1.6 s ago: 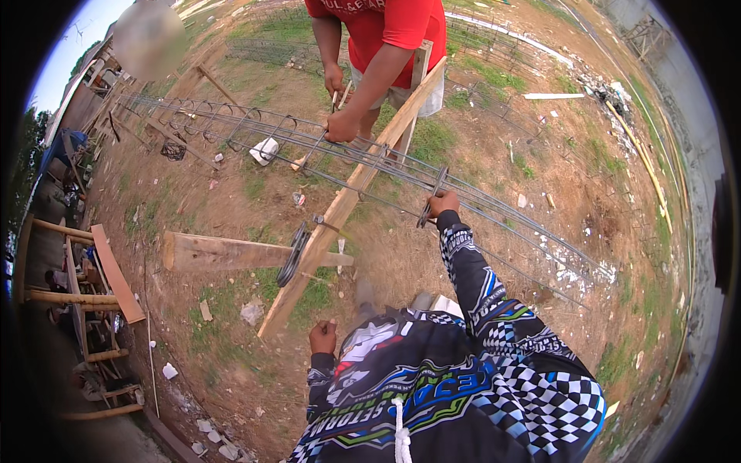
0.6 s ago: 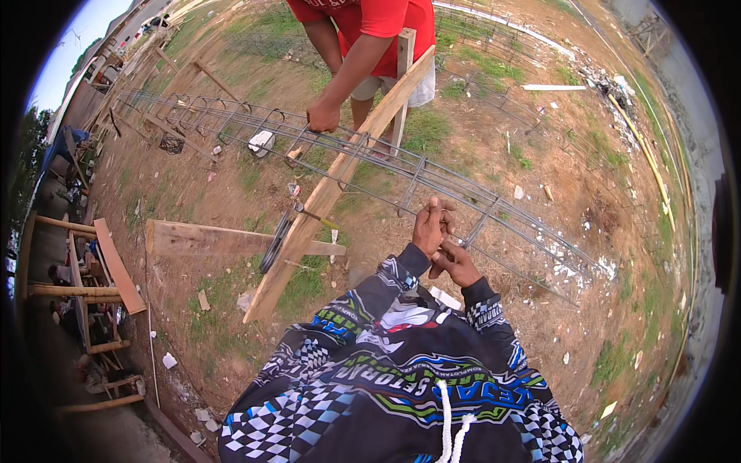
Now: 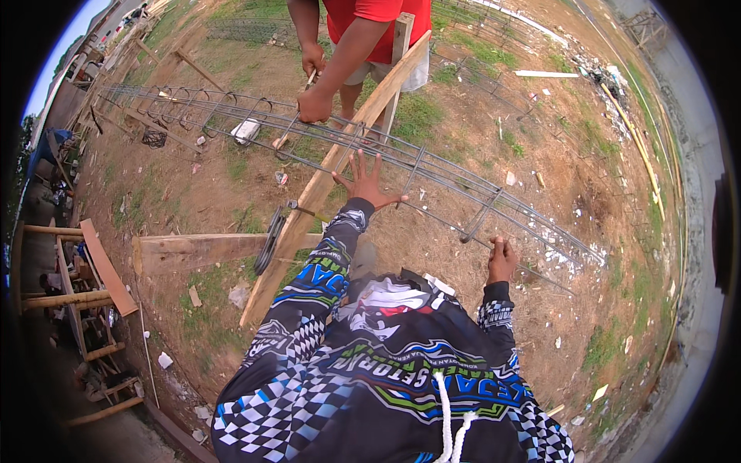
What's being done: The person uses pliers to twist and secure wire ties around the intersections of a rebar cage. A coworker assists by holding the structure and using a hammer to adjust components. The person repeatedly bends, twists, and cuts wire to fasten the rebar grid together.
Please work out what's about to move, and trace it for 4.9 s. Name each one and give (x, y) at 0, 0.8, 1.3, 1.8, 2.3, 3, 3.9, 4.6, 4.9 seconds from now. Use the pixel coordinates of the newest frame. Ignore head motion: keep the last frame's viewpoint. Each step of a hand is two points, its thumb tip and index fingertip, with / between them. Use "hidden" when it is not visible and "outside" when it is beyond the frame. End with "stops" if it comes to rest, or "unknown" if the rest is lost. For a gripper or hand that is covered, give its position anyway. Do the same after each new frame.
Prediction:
rectangular steel rebar stirrup: (482, 215) (482, 215) (477, 218) (513, 237) (475, 213) stops
rectangular steel rebar stirrup: hidden hidden hidden hidden hidden hidden (262, 222) (246, 222) (241, 227)
left hand: (405, 201)/(377, 155) (410, 198)/(405, 197) (455, 244)/(449, 200) unknown
right hand: (500, 237)/(491, 241) (490, 253)/(484, 257) (468, 225)/(474, 228) (505, 251)/(508, 247) (468, 226)/(470, 223) (517, 271)/(511, 274) (392, 275)/(392, 280) (388, 283)/(388, 288) (388, 284)/(390, 289)

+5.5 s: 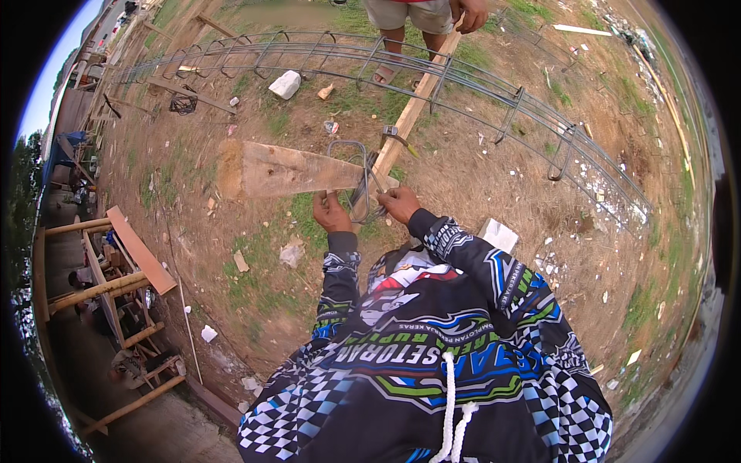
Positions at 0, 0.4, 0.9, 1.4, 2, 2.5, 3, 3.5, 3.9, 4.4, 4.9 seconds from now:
rectangular steel rebar stirrup: (347, 179) (320, 174) (184, 190) (621, 230) (638, 218) (616, 198) (605, 189) (605, 191) (593, 181) (600, 181) (614, 193)
thin piece of tie wire: (375, 179) (391, 176) (428, 169) (626, 244) hidden hidden hidden hidden hidden hidden (622, 184)
left hand: (328, 188)/(331, 191) (290, 193)/(296, 196) (180, 237)/(187, 217) (559, 205)/(555, 203) (551, 253)/(546, 245) (532, 255)/(524, 249) (590, 219)/(584, 176) (589, 201)/(572, 159) (588, 202)/(572, 161) (590, 211)/(584, 196) (599, 205)/(597, 198)
right hand: (376, 195)/(381, 204) (396, 190)/(395, 194) (417, 199)/(401, 184) (602, 249)/(599, 237) (633, 224)/(632, 222) (608, 205)/(606, 203) (598, 197)/(596, 195) (596, 201)/(595, 197) (585, 189)/(584, 186) (585, 190)/(584, 187) (616, 195)/(611, 197)

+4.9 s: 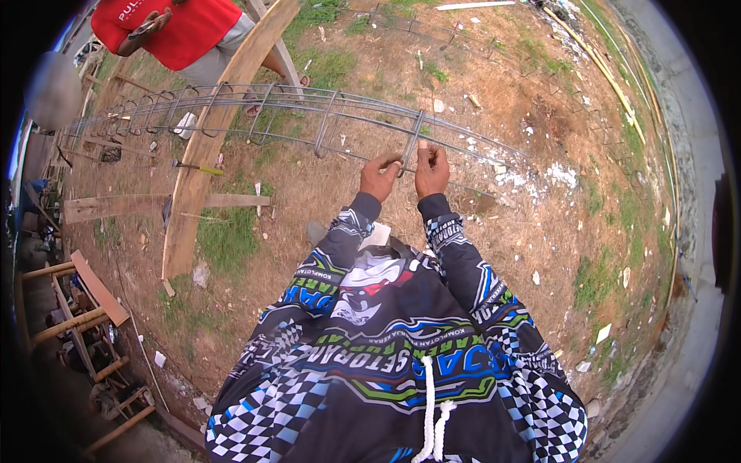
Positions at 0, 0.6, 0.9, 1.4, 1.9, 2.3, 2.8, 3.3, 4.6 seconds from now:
thin piece of tie wire: (433, 130) (413, 187) (403, 213) (385, 210) (383, 181) (394, 178) (398, 181) stops
left hand: (399, 166)/(400, 159) (398, 169)/(399, 167) (391, 164)/(399, 167) (375, 180)/(372, 192) (380, 153)/(379, 148) (395, 157)/(387, 160) (403, 161)/(392, 159) (401, 167)/(399, 177) (395, 175)/(396, 179)
right hand: (420, 146)/(422, 151) (434, 209)/(430, 217) (413, 217)/(406, 227) (400, 224)/(393, 228) (396, 209)/(391, 208) (398, 197)/(396, 197) (395, 202)/(394, 199) (395, 201)/(395, 199) (393, 199)/(390, 193)

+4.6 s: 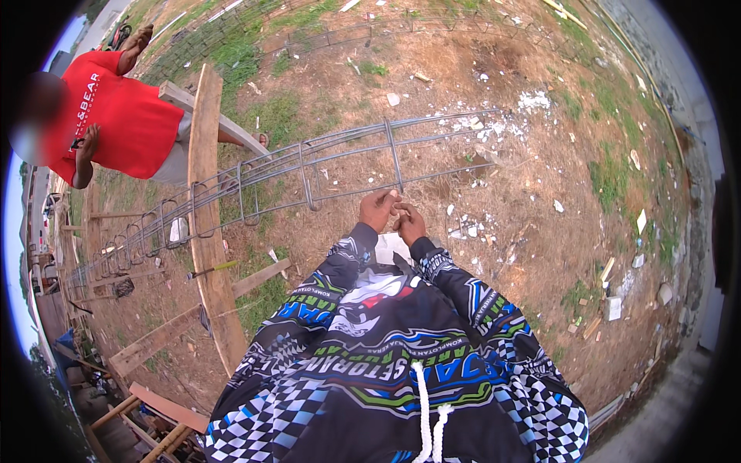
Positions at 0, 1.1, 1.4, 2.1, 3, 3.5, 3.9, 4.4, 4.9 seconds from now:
thin piece of tie wire: (398, 197) (401, 187) (402, 186) (403, 192) (408, 192) (405, 193) (407, 191) (413, 192) (402, 184)
left hand: (392, 191)/(394, 193) (403, 182)/(398, 188) (405, 186)/(397, 191) (407, 186)/(398, 193) (410, 191)/(402, 197) (410, 190)/(401, 199) (411, 194)/(400, 199) (413, 192)/(404, 197) (390, 179)/(380, 179)
right hand: (400, 210)/(395, 206) (403, 193)/(403, 189) (402, 192)/(402, 190) (414, 199)/(410, 198) (412, 192)/(434, 179) (416, 208)/(418, 198) (391, 231)/(396, 226) (406, 217)/(407, 219) (424, 224)/(420, 227)

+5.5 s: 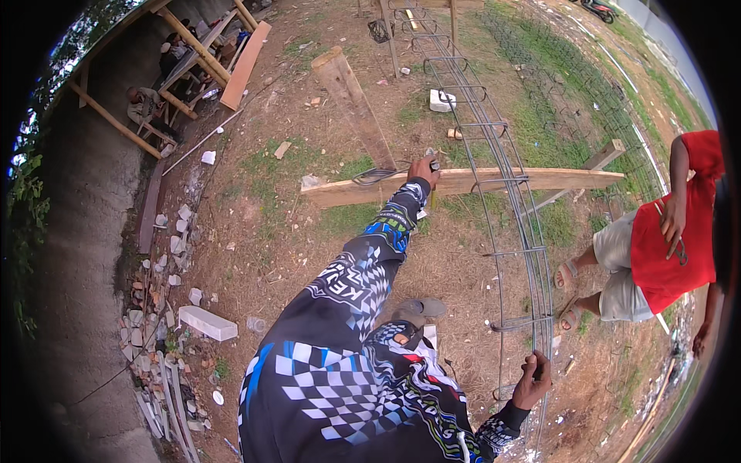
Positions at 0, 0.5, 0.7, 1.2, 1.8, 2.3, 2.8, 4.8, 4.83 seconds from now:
pliers with yellow-green handles: (433, 181) (507, 313) (527, 390) (475, 424) (472, 413) (470, 404) (480, 417) (467, 410) (466, 408)
left hand: (439, 172)/(433, 159) (549, 281)/(549, 246) (568, 361)/(574, 335) (502, 394)/(494, 384) (496, 400)/(489, 386) stops
right hand: (533, 359)/(534, 355) (499, 335)/(540, 304) (505, 396)/(533, 372) (461, 434)/(486, 421) (456, 418)/(479, 418) (459, 408)/(470, 409) (487, 412)/(475, 420) (453, 418)/(460, 424) (452, 417)/(457, 422)

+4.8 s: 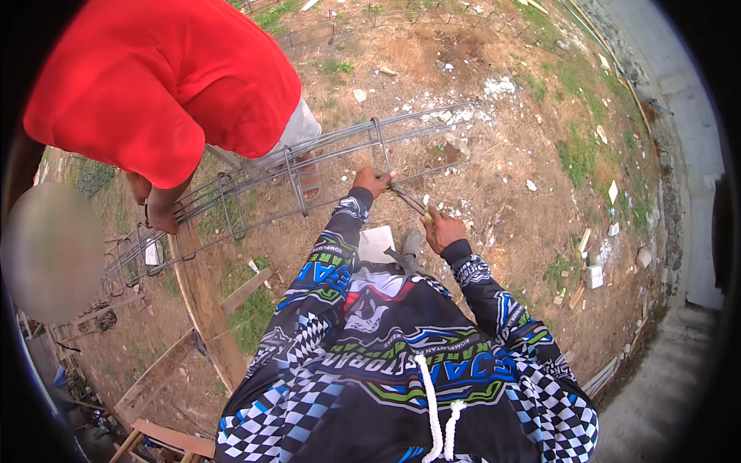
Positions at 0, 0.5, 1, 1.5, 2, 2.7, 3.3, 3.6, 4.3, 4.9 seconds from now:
pliers with yellow-green handles: (415, 204) (414, 210) (401, 229) (408, 237) (404, 215) (376, 136) (279, 316) (204, 365) (223, 363) (223, 363)
left hand: (395, 175)/(384, 187) (393, 170)/(382, 181) (385, 169)/(374, 175) (394, 204)/(383, 213) (339, 211)/(342, 228) (314, 342)/(326, 338) (374, 362)/(372, 359) (353, 403)/(354, 397) (261, 426)/(258, 412) (203, 336)/(202, 331)
right hand: (423, 221)/(432, 210) (418, 224)/(429, 209) (398, 249)/(407, 241) (412, 255)/(395, 238) (422, 227)/(391, 213) (374, 143)/(372, 137) (272, 319)/(274, 316) (205, 366)/(203, 359) (268, 420)/(262, 418) (226, 322)/(217, 318)

